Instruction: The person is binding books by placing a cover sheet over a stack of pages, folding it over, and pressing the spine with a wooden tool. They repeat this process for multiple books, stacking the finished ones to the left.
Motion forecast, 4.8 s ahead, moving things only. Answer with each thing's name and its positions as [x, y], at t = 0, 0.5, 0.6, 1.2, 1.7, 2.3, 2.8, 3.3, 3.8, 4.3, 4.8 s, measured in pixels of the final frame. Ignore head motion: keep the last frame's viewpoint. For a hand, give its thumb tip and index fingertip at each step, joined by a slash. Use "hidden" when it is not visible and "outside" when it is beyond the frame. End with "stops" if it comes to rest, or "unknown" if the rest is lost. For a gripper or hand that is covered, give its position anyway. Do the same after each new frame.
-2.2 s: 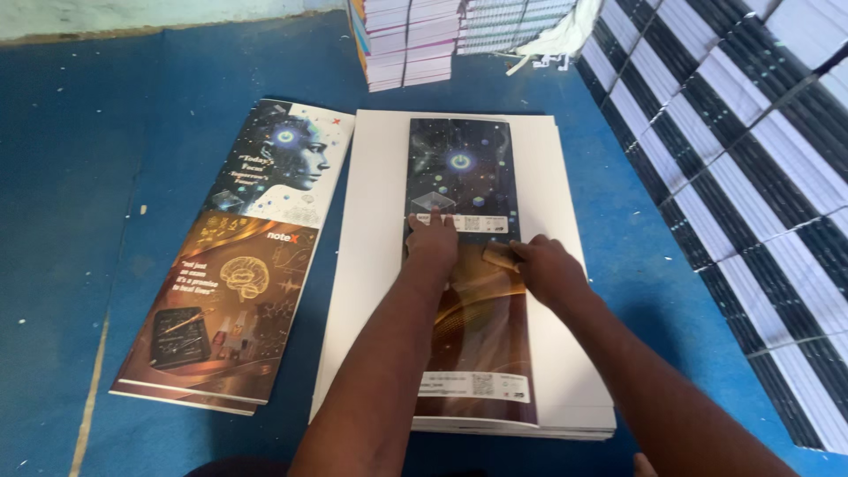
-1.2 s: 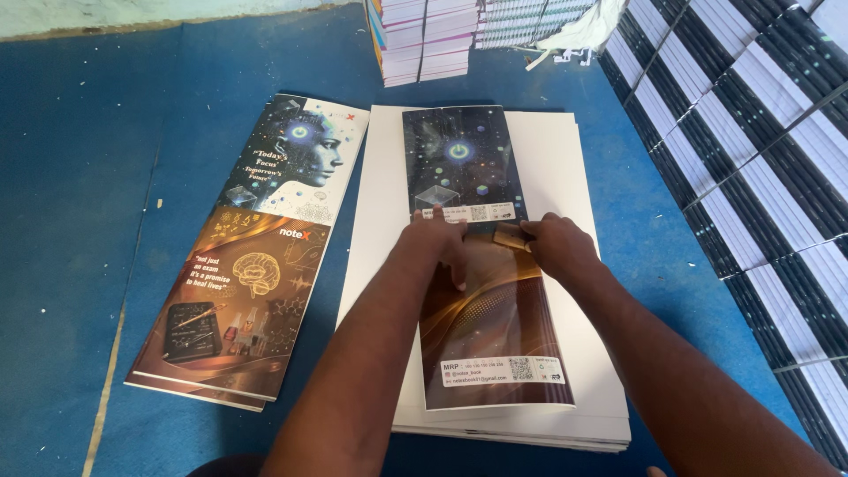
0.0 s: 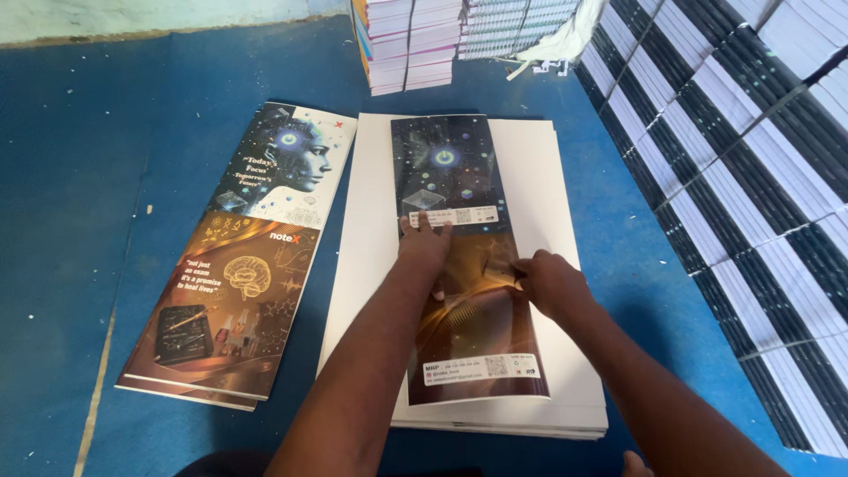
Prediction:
wooden creasing tool: [509, 272] [516, 332] [519, 347] [538, 398] [546, 417] [623, 343] [632, 330] [627, 348] stops
glossy notebook cover sheet: [461, 246] [460, 246] [460, 247] [464, 246] [462, 246] [464, 254] [467, 254] [471, 249] [455, 250] [426, 241] [341, 218]
left hand: [429, 299]/[448, 219] [431, 279]/[449, 219] [428, 281]/[451, 219] [430, 290]/[440, 227] [443, 269]/[443, 263] [449, 335]/[446, 334] [444, 349]/[440, 322] [432, 347]/[440, 317] [523, 397]/[482, 314] [437, 354]/[436, 324] [278, 294]/[277, 248]
right hand: [520, 281]/[515, 265] [528, 330]/[521, 311] [532, 343]/[521, 325] [538, 381]/[521, 358] [544, 388]/[535, 371] [594, 305]/[601, 284] [595, 305]/[619, 276] [526, 330]/[532, 310] [505, 329]/[498, 326] [511, 312]/[488, 325] [513, 309]/[506, 326]

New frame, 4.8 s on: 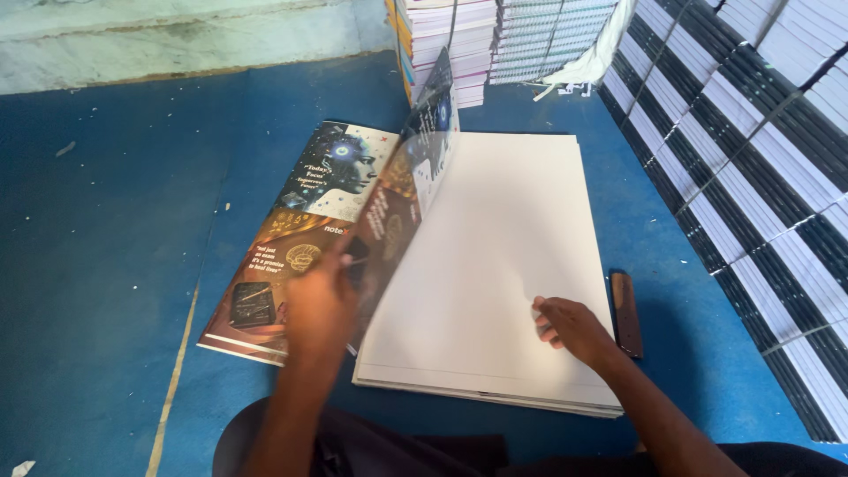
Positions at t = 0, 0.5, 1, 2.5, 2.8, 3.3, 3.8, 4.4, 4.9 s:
wooden creasing tool: [627, 314] [627, 314] [639, 301] [635, 309] stops
glossy notebook cover sheet: [398, 205] [319, 212] [314, 228] [326, 233] stops
glossy notebook cover sheet: [493, 258] [493, 258] [493, 258] [496, 246] [498, 244] [506, 250] [528, 260] [544, 258] [529, 260]
left hand: [350, 260]/[350, 226] [242, 269]/[242, 253] [229, 294]/[226, 290] [395, 289]/[378, 278] [392, 287]/[382, 280] [392, 282]/[391, 274] [413, 295]/[409, 287] [432, 304]/[427, 289] [440, 310]/[440, 303]
right hand: [541, 299]/[535, 317] [587, 298]/[599, 305] [641, 317]/[650, 281] [597, 306]/[617, 314] [600, 293]/[619, 299] [617, 293]/[630, 278] [640, 281]/[655, 262] [657, 250]/[643, 251] [581, 263]/[585, 244]

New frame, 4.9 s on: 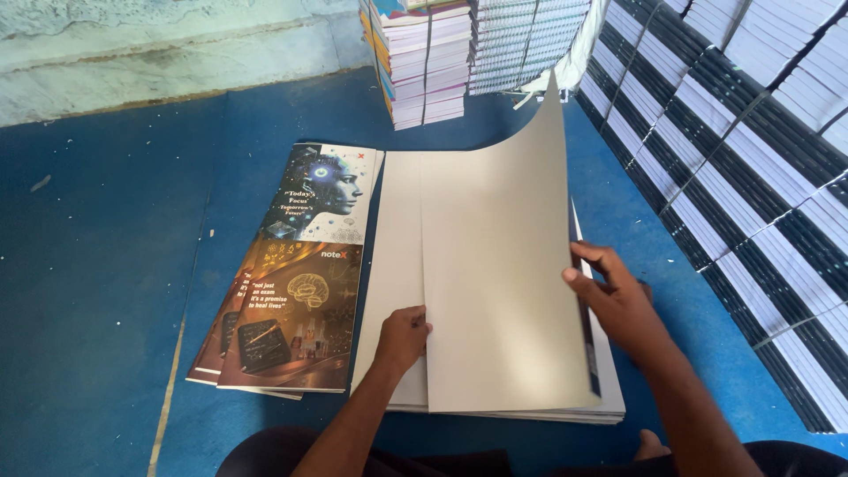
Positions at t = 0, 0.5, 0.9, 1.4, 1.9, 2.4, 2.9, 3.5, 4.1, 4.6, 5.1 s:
glossy notebook cover sheet: [517, 272] [505, 268] [499, 251] [470, 246] [468, 247] [478, 249] [483, 260] [484, 265] stops
left hand: [429, 326]/[429, 319] [422, 326]/[420, 306] [433, 304]/[422, 300] [426, 289]/[428, 300] [428, 296]/[424, 308] [432, 288]/[400, 284] [440, 302]/[423, 306] [436, 305]/[426, 297] [435, 306]/[425, 296] [433, 307]/[425, 297] [428, 305]/[425, 295]
right hand: [570, 275]/[572, 254] [536, 288]/[528, 257] [486, 294]/[483, 266] [446, 308]/[439, 283] [473, 270]/[491, 230] [484, 262]/[510, 223] [476, 279]/[503, 238] [483, 273]/[496, 243] [483, 275]/[497, 247] stops

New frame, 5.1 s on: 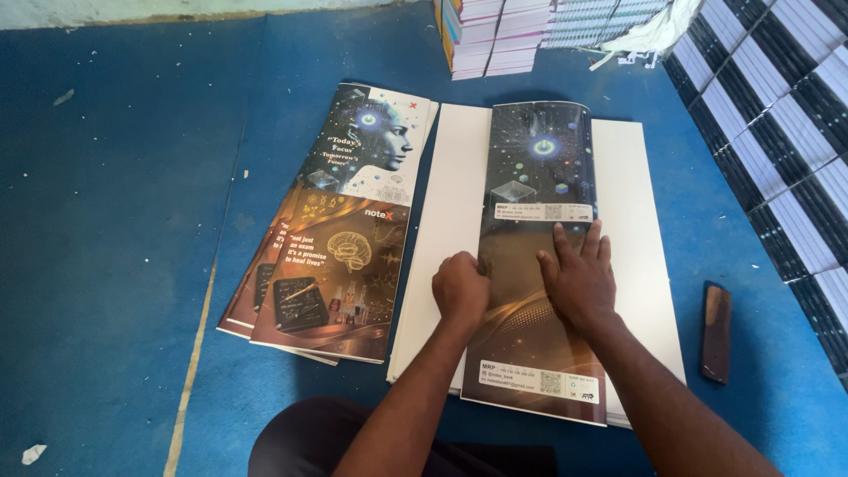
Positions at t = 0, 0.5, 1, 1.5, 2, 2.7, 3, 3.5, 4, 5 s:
wooden creasing tool: [716, 333] [716, 333] [716, 333] [716, 333] [716, 333] [716, 333] [716, 333] [714, 330] [698, 278] [582, 250]
left hand: [476, 276]/[473, 265] [506, 268]/[504, 242] [515, 275]/[521, 227] [516, 279]/[525, 224] [513, 283]/[525, 225] [515, 279]/[524, 219] stops
right hand: [540, 254]/[557, 224] [538, 253]/[553, 224] [541, 248]/[556, 236] [531, 240]/[557, 193] [530, 239]/[555, 197] [572, 229]/[571, 220] [630, 248]/[632, 251] [707, 323]/[728, 329] [685, 279]/[702, 264] [593, 266]/[581, 241]

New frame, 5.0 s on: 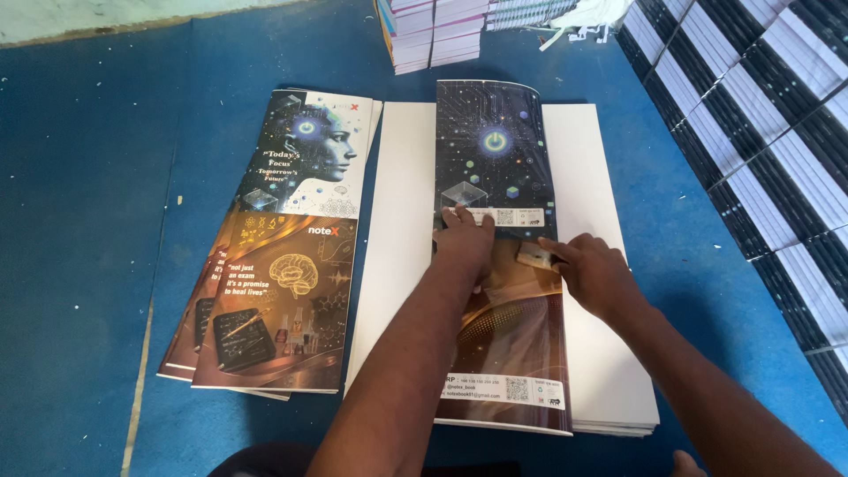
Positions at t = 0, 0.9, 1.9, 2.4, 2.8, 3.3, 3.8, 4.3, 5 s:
wooden creasing tool: [541, 257] [532, 176] [519, 102] [514, 79] [510, 70] [506, 92] [512, 117] [520, 139] [534, 192]
left hand: [478, 286]/[486, 216] [476, 283]/[490, 216] [477, 278]/[491, 212] [484, 254]/[491, 214] [484, 250]/[490, 214] [482, 251]/[490, 212] [474, 277]/[491, 208] [471, 268]/[490, 203] [471, 267]/[492, 204]
right hand: [558, 267]/[544, 242] [554, 205]/[542, 183] [546, 153]/[538, 132] [543, 133]/[540, 112] [537, 116]/[540, 102] [539, 141]/[533, 122] [548, 164]/[532, 145] [549, 177]/[536, 159] [549, 216]/[535, 197]

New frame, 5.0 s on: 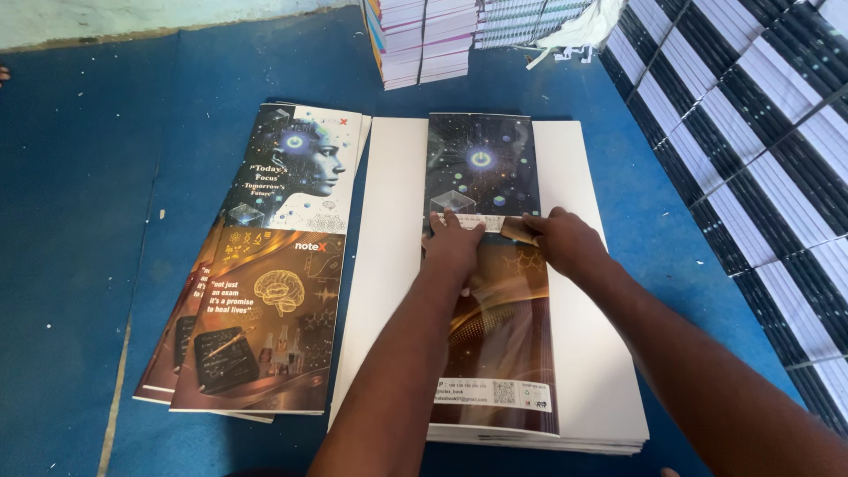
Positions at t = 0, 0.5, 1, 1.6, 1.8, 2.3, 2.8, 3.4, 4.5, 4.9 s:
wooden creasing tool: [523, 231] [526, 254] [527, 254] [528, 256] [528, 256] [528, 258] [529, 260] [521, 251] [539, 330] [546, 361]
glossy notebook cover sheet: [489, 257] [486, 255] [485, 255] [487, 254] [486, 255] [484, 253] [486, 252] [477, 244] [479, 247] [483, 249]
left hand: [462, 286]/[482, 223] [462, 296]/[477, 240] [458, 300]/[480, 264] [451, 335]/[481, 264] [448, 338]/[480, 264] [443, 334]/[479, 260] [457, 316]/[480, 253] [453, 326]/[471, 250] stops
right hand: [538, 235]/[524, 216] [545, 258]/[527, 239] [546, 258]/[528, 237] [547, 258]/[528, 237] [545, 258]/[528, 238] [543, 267]/[530, 241] [544, 270]/[530, 244] [538, 257]/[522, 237] [558, 337]/[535, 310] [563, 370]/[538, 341]

